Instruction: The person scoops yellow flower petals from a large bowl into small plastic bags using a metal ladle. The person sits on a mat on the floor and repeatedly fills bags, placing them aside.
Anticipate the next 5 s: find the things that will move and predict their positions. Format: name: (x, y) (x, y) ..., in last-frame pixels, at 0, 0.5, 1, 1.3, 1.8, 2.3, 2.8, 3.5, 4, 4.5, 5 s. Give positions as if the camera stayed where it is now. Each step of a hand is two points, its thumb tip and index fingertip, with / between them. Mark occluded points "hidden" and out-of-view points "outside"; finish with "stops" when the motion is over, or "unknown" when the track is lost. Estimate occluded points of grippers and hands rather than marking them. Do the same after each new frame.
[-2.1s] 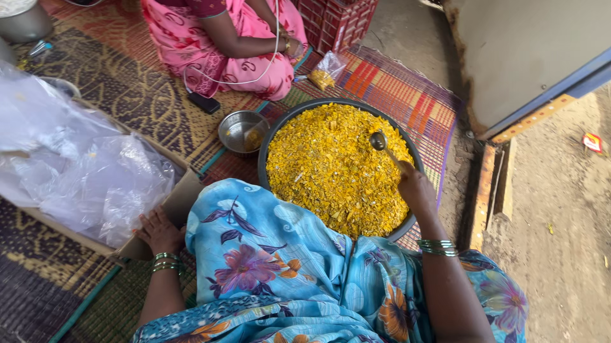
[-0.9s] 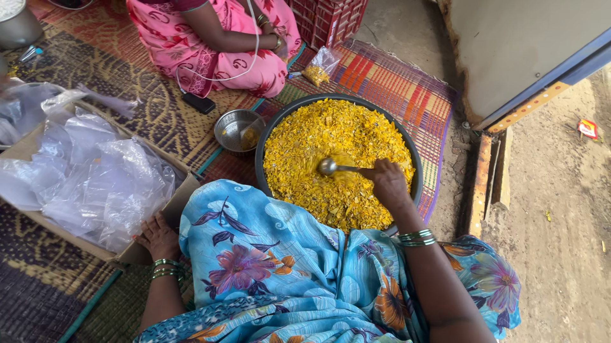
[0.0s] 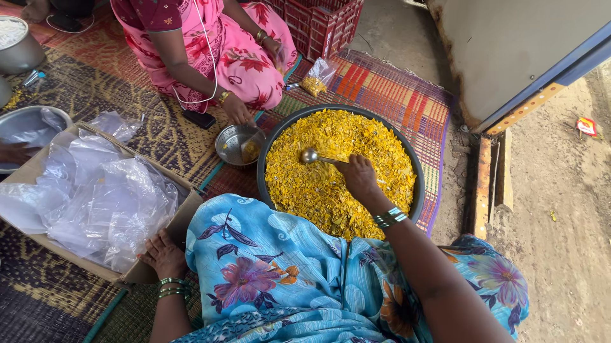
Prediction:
metal ladle: (325, 160) (382, 162) (382, 164) (375, 169) (377, 169) (384, 176) (381, 180) (402, 177) (376, 198) (383, 181) (380, 178)
cardboard box of plastic bags: (97, 202) (102, 206) (94, 210) (119, 220) (153, 223) (154, 226) (156, 216) stops
small clear plastic bag: hidden hidden hidden hidden hidden hidden (176, 180) (288, 158) (312, 157) (324, 156) (321, 159)
left hand: (189, 238)/(159, 224) (185, 236)/(157, 222) (191, 239)/(160, 226) (212, 253)/(189, 240) (221, 276)/(214, 251) (201, 247)/(191, 239) (175, 168)/(163, 173) (276, 133)/(275, 132) (312, 153)/(309, 151) (322, 159)/(318, 156) (321, 158)/(318, 158)
right hand: (348, 171)/(334, 163) (413, 181)/(395, 163) (401, 186)/(388, 167) (397, 191)/(383, 172) (397, 192)/(386, 173) (405, 188)/(399, 183) (408, 194)/(397, 187) (431, 195)/(417, 181) (390, 206)/(390, 208) (406, 190)/(397, 185) (404, 187)/(395, 183)

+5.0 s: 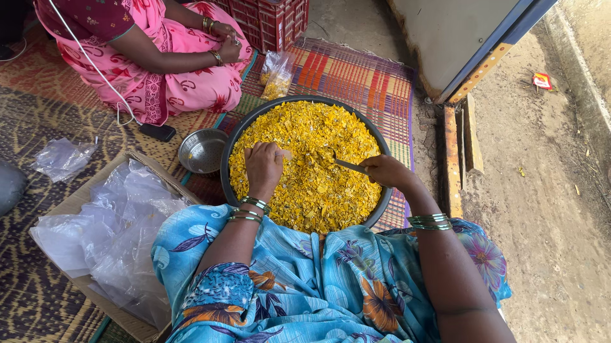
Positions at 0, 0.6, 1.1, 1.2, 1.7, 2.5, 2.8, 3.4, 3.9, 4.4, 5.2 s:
metal ladle: (346, 164) (334, 166) (335, 165) (336, 165) (331, 169) (328, 169) (325, 176) (319, 159) (363, 148) (346, 172) (309, 162)
small clear plastic bag: (282, 154) (290, 149) (294, 152) (294, 152) (297, 153) (297, 157) (280, 158) (284, 158) (277, 146) (268, 164) (275, 163)
left hand: (282, 153)/(278, 153) (290, 157)/(285, 154) (299, 167)/(294, 164) (299, 173)/(297, 170) (305, 174)/(300, 169) (293, 162)/(291, 142) (302, 164)/(305, 143) (276, 153)/(271, 132) (270, 149)/(263, 125) (287, 161)/(278, 144) (286, 152)/(284, 141)
right hand: (369, 169)/(361, 166) (357, 171)/(347, 170) (358, 171)/(348, 169) (358, 171)/(348, 170) (353, 173)/(343, 174) (349, 176)/(340, 174) (344, 181)/(335, 180) (348, 173)/(333, 160) (385, 163)/(375, 157) (364, 179)/(357, 174) (341, 181)/(318, 162)

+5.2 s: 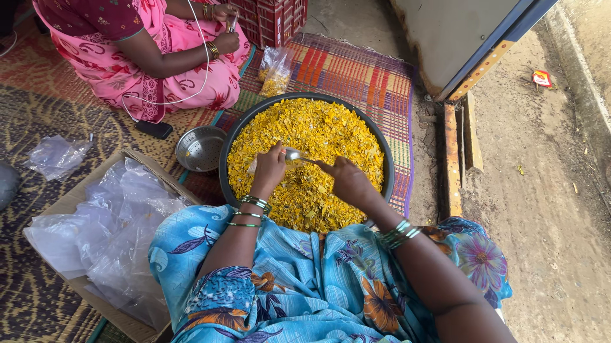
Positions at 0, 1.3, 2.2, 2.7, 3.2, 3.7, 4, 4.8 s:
metal ladle: (307, 159) (305, 170) (326, 129) (324, 136) (325, 145) (332, 157) (332, 157) (359, 152)
small clear plastic bag: (272, 160) (268, 160) (231, 141) (198, 126) (203, 137) stops
small clear plastic bag: hidden hidden hidden hidden hidden (136, 223) (184, 163) (277, 151)
left hand: (284, 148)/(281, 137) (285, 151)/(282, 140) (212, 118)/(213, 121) (180, 141)/(168, 109) (169, 231)/(147, 229) (136, 224)/(132, 232) (159, 161)/(154, 153) (262, 139)/(248, 137)
right hand: (340, 178)/(316, 159) (325, 180)/(313, 170) (348, 155)/(343, 136) (347, 159)/(338, 140) (351, 164)/(338, 147) (361, 167)/(346, 155) (361, 166)/(346, 156) (385, 161)/(371, 151)

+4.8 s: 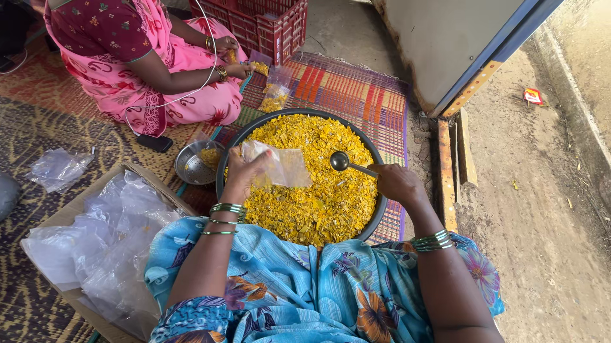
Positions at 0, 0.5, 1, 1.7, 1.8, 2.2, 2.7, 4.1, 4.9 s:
metal ladle: (358, 168) (357, 168) (328, 185) (335, 170) (333, 170) (332, 174) (320, 179) (312, 159) (332, 153)
small clear plastic bag: (279, 166) (276, 171) (270, 166) (270, 162) (271, 160) (277, 164) (284, 171) (278, 153) (277, 167)
left hand: (264, 155)/(251, 152) (267, 159)/(266, 156) (261, 149)/(254, 162) (257, 151)/(259, 156) (255, 149)/(259, 156) (261, 152)/(265, 161) (275, 163)/(273, 165) (228, 156)/(259, 144) (250, 173)/(264, 168)
right hand: (383, 177)/(370, 166) (381, 177)/(368, 166) (348, 196)/(339, 189) (353, 180)/(343, 172) (354, 181)/(343, 173) (357, 183)/(343, 175) (344, 187)/(331, 180) (342, 175)/(325, 160) (359, 171)/(349, 161)

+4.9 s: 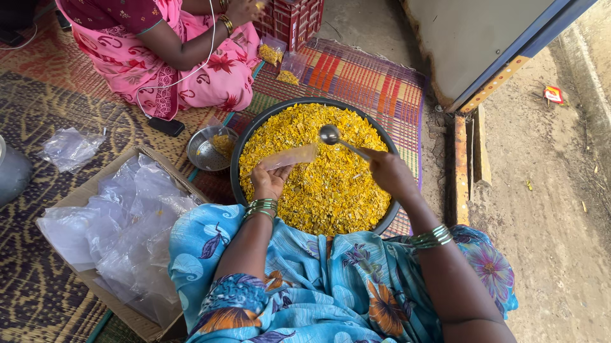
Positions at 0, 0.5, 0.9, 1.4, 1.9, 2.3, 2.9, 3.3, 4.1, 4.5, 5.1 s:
metal ladle: (347, 146) (350, 165) (343, 174) (346, 168) (346, 168) (334, 172) (323, 158) (371, 153) (345, 174) (353, 164) (330, 172)
small clear plastic bag: (288, 157) (286, 170) (281, 170) (282, 174) (280, 166) (281, 175) (294, 162) (300, 154) (304, 159) (302, 167) (299, 170)
left hand: (261, 162)/(275, 157) (285, 169)/(245, 180) (326, 188)/(309, 166) (320, 182)/(307, 173) (307, 171)/(301, 172) (310, 164)/(305, 166) (301, 147)/(298, 152) (292, 145)/(288, 151) (300, 151)/(295, 155) (306, 157)/(304, 157) (314, 159)/(314, 163)
right hand: (375, 165)/(364, 154) (367, 174)/(362, 168) (360, 186)/(353, 181) (362, 179)/(356, 172) (364, 182)/(356, 172) (352, 184)/(345, 177) (352, 177)/(336, 161) (397, 174)/(384, 162) (365, 187)/(356, 177) (379, 178)/(369, 168) (349, 183)/(342, 177)

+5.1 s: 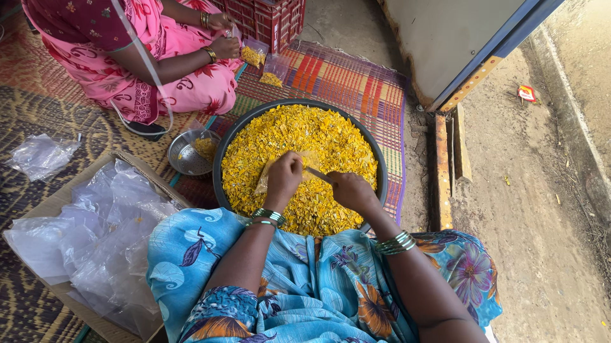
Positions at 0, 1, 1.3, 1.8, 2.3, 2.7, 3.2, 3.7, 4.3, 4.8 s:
metal ladle: (315, 172) (315, 177) (313, 193) (335, 160) (303, 167) (317, 136) (332, 144) (325, 153) (328, 158) (334, 161)
small clear plastic bag: (284, 171) (276, 148) (283, 153) (284, 153) (292, 161) (267, 149) (211, 138) (193, 132) (202, 158) (202, 158)
left hand: (299, 160)/(299, 164) (264, 141)/(264, 142) (272, 144)/(272, 146) (280, 146)/(278, 146) (288, 153)/(290, 155) (254, 136)/(252, 136) (190, 111)/(188, 111) (179, 113)/(174, 114) (161, 238)/(141, 213) (134, 239)/(132, 239)
right hand: (334, 183)/(327, 178) (338, 188)/(327, 179) (329, 199)/(321, 196) (356, 173)/(349, 163) (337, 182)/(321, 169) (344, 162)/(333, 145) (358, 166)/(350, 152) (352, 169)/(344, 159) (355, 172)/(345, 162) (361, 174)/(350, 165)

